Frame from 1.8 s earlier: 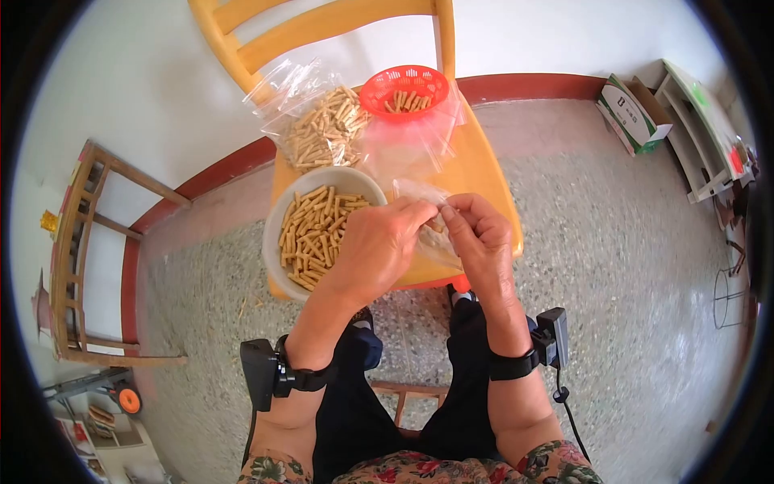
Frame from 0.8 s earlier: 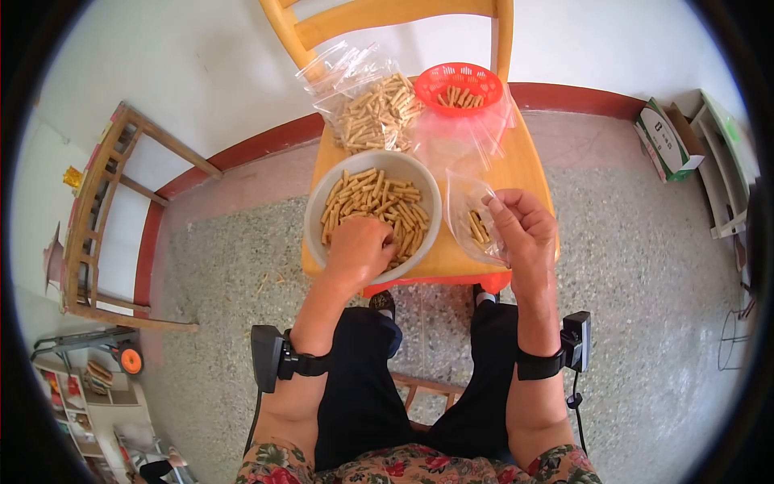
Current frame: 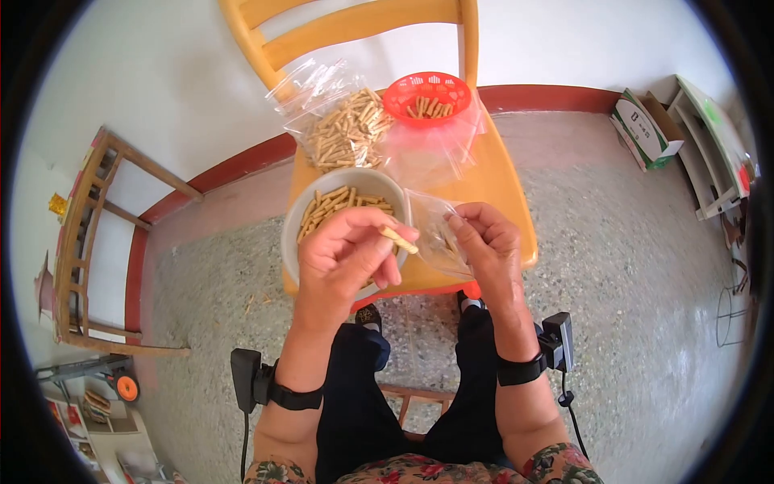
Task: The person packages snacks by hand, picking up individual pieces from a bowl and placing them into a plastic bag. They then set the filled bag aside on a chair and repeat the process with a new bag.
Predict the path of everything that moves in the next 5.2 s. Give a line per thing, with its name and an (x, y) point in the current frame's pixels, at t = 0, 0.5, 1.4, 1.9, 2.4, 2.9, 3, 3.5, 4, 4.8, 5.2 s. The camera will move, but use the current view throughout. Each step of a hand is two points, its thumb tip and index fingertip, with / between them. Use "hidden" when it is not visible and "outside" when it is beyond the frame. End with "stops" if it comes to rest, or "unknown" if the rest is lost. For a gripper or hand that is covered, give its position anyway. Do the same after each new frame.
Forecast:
small clear zip bag of snack sticks: (438, 235) (454, 230) (449, 228) (445, 227) (447, 227) (449, 226) (450, 226) (446, 228) stops
tan snack stick: hidden hidden hidden hidden hidden hidden (348, 236) (411, 225) hidden hidden hidden
left hand: (386, 238)/(394, 225) (385, 229)/(394, 219) (324, 242)/(328, 232) (331, 252)/(336, 243) (331, 259)/(342, 244) (332, 254)/(341, 245) (334, 248)/(341, 234) (411, 226)/(403, 217) (406, 221)/(403, 221) (364, 248)/(362, 241) (370, 242)/(365, 233)
right hand: (453, 218)/(449, 219) (474, 212)/(470, 211) (469, 212)/(464, 207) (464, 214)/(459, 210) (466, 214)/(461, 211) (467, 213)/(463, 212) (468, 213)/(464, 212) (462, 214)/(458, 213) (470, 212)/(468, 208) (461, 211)/(459, 209) (461, 212)/(457, 210)

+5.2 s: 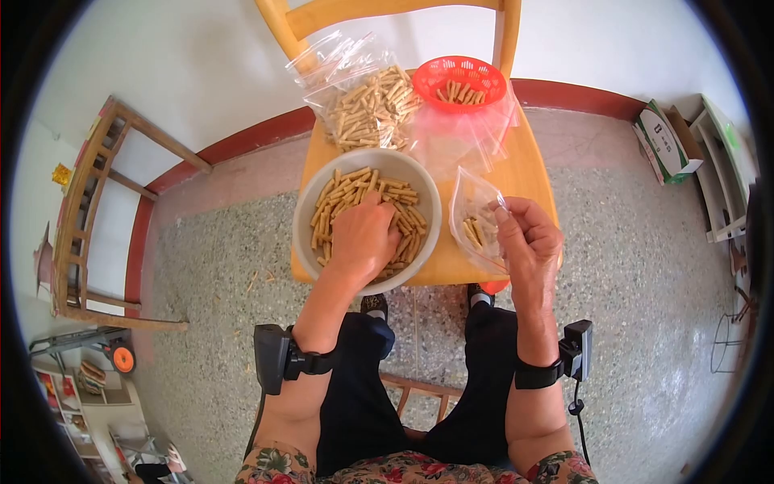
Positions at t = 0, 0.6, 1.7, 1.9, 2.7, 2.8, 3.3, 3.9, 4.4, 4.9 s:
left hand: (392, 230)/(387, 221) (394, 214)/(399, 197) (357, 239)/(357, 234) (386, 251)/(382, 246) (387, 239)/(395, 211) (391, 244)/(400, 216) (468, 233)/(488, 220) (465, 253)/(481, 237) (465, 264)/(478, 254) (383, 244)/(386, 235)
right hand: (500, 210)/(495, 207) (499, 213)/(494, 210) (500, 211)/(495, 208) (499, 211)/(494, 209) (502, 213)/(494, 208) (502, 214)/(494, 209) (505, 212)/(498, 208) (507, 212)/(503, 208) (514, 212)/(510, 209) (504, 214)/(499, 212)

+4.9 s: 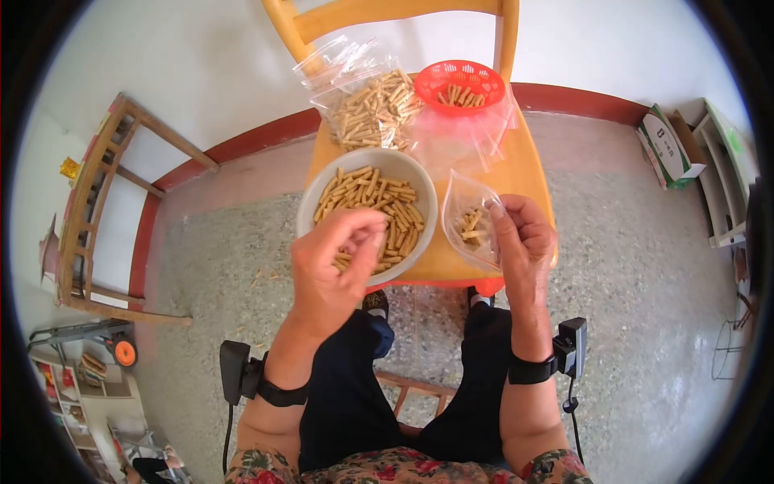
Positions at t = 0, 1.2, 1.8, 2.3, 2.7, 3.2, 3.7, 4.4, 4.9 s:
small clear zip bag of snack sticks: (472, 223) (470, 219) (467, 200) (461, 222) (460, 221) (460, 220) (468, 218) (461, 221) (465, 226)
tan snack stick: hidden hidden hidden hidden hidden hidden hidden (359, 210) (449, 214)
left hand: (378, 234)/(381, 225) (470, 249)/(464, 249) (509, 303)/(545, 271) (428, 466)/(473, 443) (418, 469)/(458, 447) (335, 220)/(335, 218) (317, 214)/(320, 207) (353, 212)/(354, 210) (438, 218)/(444, 199)
right hand: (495, 208)/(491, 207) (490, 211)/(487, 202) (491, 207)/(489, 204) (479, 207)/(479, 206) (477, 209)/(477, 208) (476, 212)/(477, 204) (489, 203)/(481, 204) (478, 206)/(474, 201) (479, 207)/(475, 193)

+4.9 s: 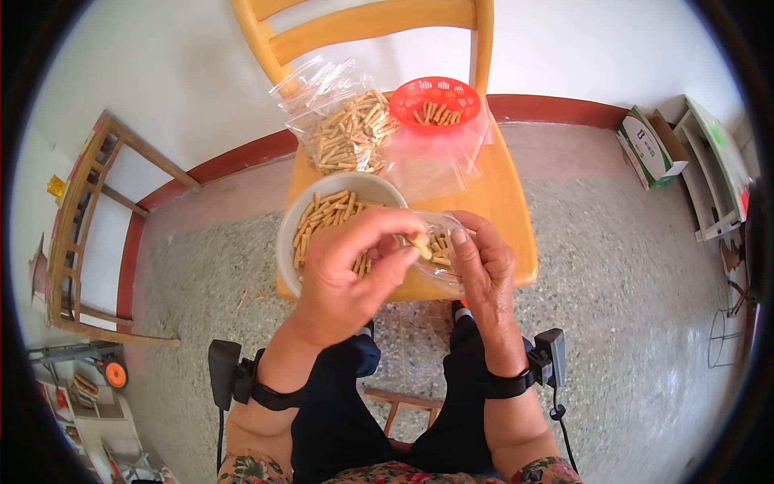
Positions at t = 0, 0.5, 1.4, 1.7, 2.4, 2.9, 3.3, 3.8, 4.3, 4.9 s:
small clear zip bag of snack sticks: (440, 252) (446, 252) (439, 244) (438, 244) (451, 254) (442, 244) (437, 245) (408, 366) (359, 427) (352, 448)
left hand: (409, 250)/(414, 231) (429, 240)/(438, 230) (312, 265)/(322, 256) (319, 265)/(321, 257) (425, 241)/(441, 229) (329, 242)/(334, 232) (312, 263)/(317, 258) (301, 274)/(307, 265) (294, 406)/(301, 401) (327, 451)/(336, 443)
right hand: (453, 232)/(449, 217) (466, 228)/(456, 217) (463, 227)/(452, 220) (461, 227)/(450, 221) (463, 229)/(455, 223) (463, 229)/(451, 225) (470, 209)/(452, 212) (461, 334)/(434, 334) (382, 411)/(367, 413) (355, 437)/(352, 428)

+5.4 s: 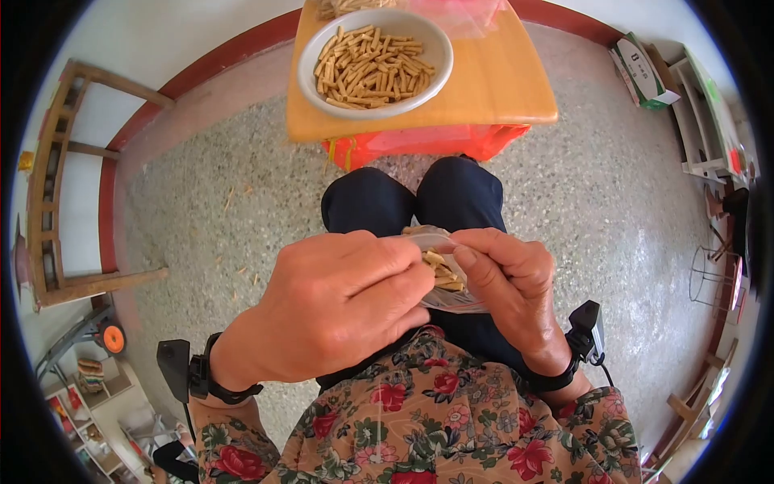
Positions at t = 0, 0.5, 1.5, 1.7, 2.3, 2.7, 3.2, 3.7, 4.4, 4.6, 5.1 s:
small clear zip bag of snack sticks: (444, 272) (440, 273) (422, 259) (415, 244) (411, 218) (419, 228) (450, 230) (440, 214) (427, 234) stops
tan snack stick: hidden hidden hidden hidden (355, 79) (382, 156) hidden hidden hidden hidden hidden
left hand: (398, 304)/(417, 274) (397, 293)/(400, 278) (344, 118)/(344, 101) (350, 89)/(347, 82) (351, 75)/(361, 70) (368, 161)/(377, 137) (414, 234)/(425, 219) (403, 209)/(417, 183) (359, 83)/(363, 74) (372, 89)/(377, 83) (370, 85)/(378, 76)
right hand: (457, 254)/(444, 245) (464, 266)/(447, 257) (442, 225)/(429, 226) (439, 215)/(425, 217) (440, 194)/(417, 193) (443, 191)/(425, 196) (449, 196)/(436, 189) (460, 191)/(444, 185) (442, 211)/(427, 217) stops

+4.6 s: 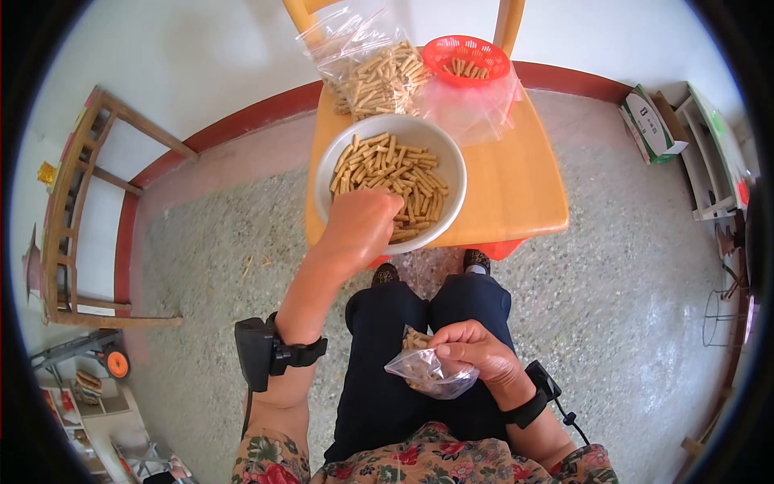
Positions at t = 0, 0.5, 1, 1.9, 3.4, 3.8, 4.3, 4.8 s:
small clear zip bag of snack sticks: (431, 365) (431, 362) (432, 352) (439, 351) (505, 186) (517, 180) (528, 169) (532, 159)
left hand: (385, 219)/(390, 213) (384, 216)/(391, 206) (406, 294)/(406, 275) (427, 360)/(432, 356) (504, 233)/(513, 218) (512, 233)/(518, 199) (496, 231)/(500, 202) (502, 236)/(499, 227)
right hand: (442, 349)/(429, 351) (446, 347)/(431, 351) (450, 338)/(436, 345) (455, 340)/(440, 340) (531, 141)/(520, 139) (537, 142)/(531, 136) (552, 126)/(549, 115) (617, 412)/(608, 404)

